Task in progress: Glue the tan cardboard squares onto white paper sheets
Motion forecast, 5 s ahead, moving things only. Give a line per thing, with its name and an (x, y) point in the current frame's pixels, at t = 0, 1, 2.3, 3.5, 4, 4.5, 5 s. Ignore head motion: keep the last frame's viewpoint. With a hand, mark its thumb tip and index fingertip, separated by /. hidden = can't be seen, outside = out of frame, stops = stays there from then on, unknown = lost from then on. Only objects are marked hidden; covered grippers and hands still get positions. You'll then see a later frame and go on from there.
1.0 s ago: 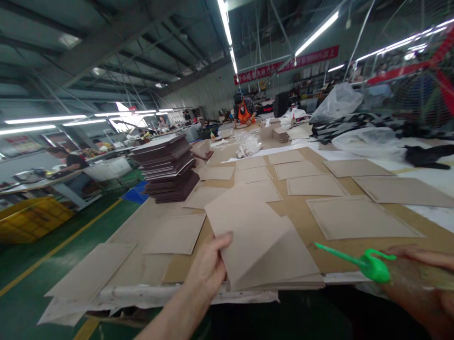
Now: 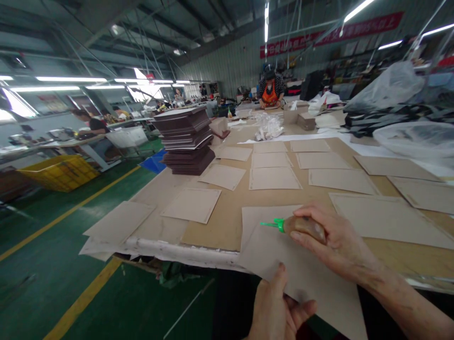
glue bottle with green nozzle: (302, 229) (295, 258) (303, 226) (347, 231) (392, 246) (392, 256) (435, 322)
tan cardboard square: (302, 274) (305, 275) (305, 267) (297, 257) (278, 253) stops
left hand: (283, 264)/(289, 264) (290, 258)/(299, 269) (288, 264)/(287, 266) (293, 264)/(290, 259) (276, 263)/(272, 255) stops
right hand: (297, 231)/(294, 219) (292, 259)/(286, 253) (299, 228)/(296, 220) (339, 233)/(338, 223) (380, 249)/(378, 236) (385, 264)/(382, 251) (434, 334)/(416, 300)

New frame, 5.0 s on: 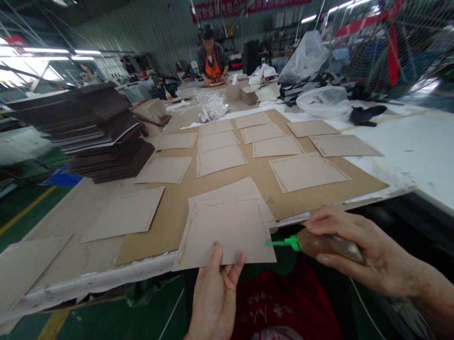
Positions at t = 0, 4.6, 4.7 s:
glue bottle with green nozzle: (325, 246) hidden (310, 218)
tan cardboard square: (226, 233) (353, 168) (353, 168)
left hand: (221, 246)/(216, 241) (225, 267)/(209, 256) (230, 269)/(217, 257)

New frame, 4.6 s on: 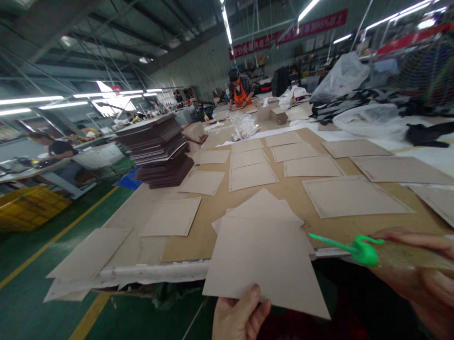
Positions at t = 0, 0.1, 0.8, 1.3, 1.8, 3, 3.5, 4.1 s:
glue bottle with green nozzle: hidden (360, 252) (279, 230) (265, 263) (265, 256) (287, 200) (326, 199) (395, 274)
tan cardboard square: (262, 263) (267, 264) (270, 244) (262, 245) (262, 244) (273, 249) (269, 248) (269, 248)
left hand: (259, 287)/(241, 272) (264, 291)/(249, 275) (259, 259)/(264, 255) (265, 261)/(269, 256) (260, 257)/(267, 256) (264, 259)/(262, 255) (265, 261)/(262, 255) (265, 262)/(261, 251)

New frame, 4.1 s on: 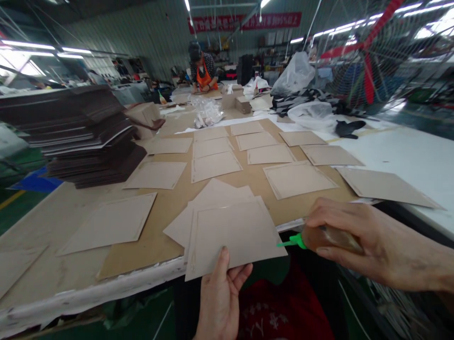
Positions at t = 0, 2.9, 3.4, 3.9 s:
glue bottle with green nozzle: (328, 239) hidden hidden outside
tan cardboard square: (233, 236) outside outside outside
left hand: (229, 251)/(225, 241) outside outside outside/(447, 286)

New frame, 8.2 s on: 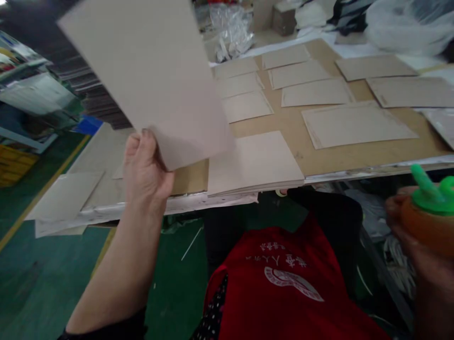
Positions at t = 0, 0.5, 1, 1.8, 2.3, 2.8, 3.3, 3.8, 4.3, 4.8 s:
glue bottle with green nozzle: hidden hidden hidden (264, 101) (237, 146) (259, 130) (297, 80) (333, 39) (394, 62) (423, 90)
tan cardboard square: (149, 76) (218, 131) (224, 128) (241, 142) (241, 133) (250, 134) (255, 153) (251, 151) (253, 146) (246, 143)
left hand: (152, 131)/(156, 134) (197, 146)/(214, 141) (234, 143)/(236, 140) (255, 151)/(252, 144) (260, 153)/(264, 151) (263, 148)/(265, 152) (260, 157)/(254, 151) (258, 156)/(249, 156) (267, 156)/(254, 154) (263, 156)/(254, 158)

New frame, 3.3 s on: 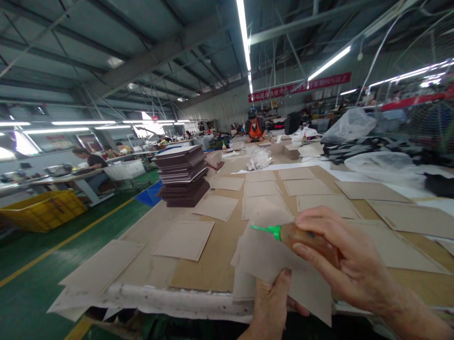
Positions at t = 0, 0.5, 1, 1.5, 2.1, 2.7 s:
glue bottle with green nozzle: (306, 240) (320, 223) (356, 237) (390, 250) (403, 272) (414, 317)
tan cardboard square: (284, 260) (280, 255) (281, 253) (275, 248) (272, 244) (270, 241)
left hand: (288, 267)/(281, 255) (286, 265)/(277, 258) (295, 268)/(282, 259) (291, 267)/(282, 263) (289, 263)/(274, 248) (288, 260)/(278, 250)
right hand: (302, 239)/(299, 227) (312, 222)/(310, 215) (344, 235)/(343, 228) (374, 246)/(374, 239) (393, 276)/(387, 265) (405, 326)/(391, 307)

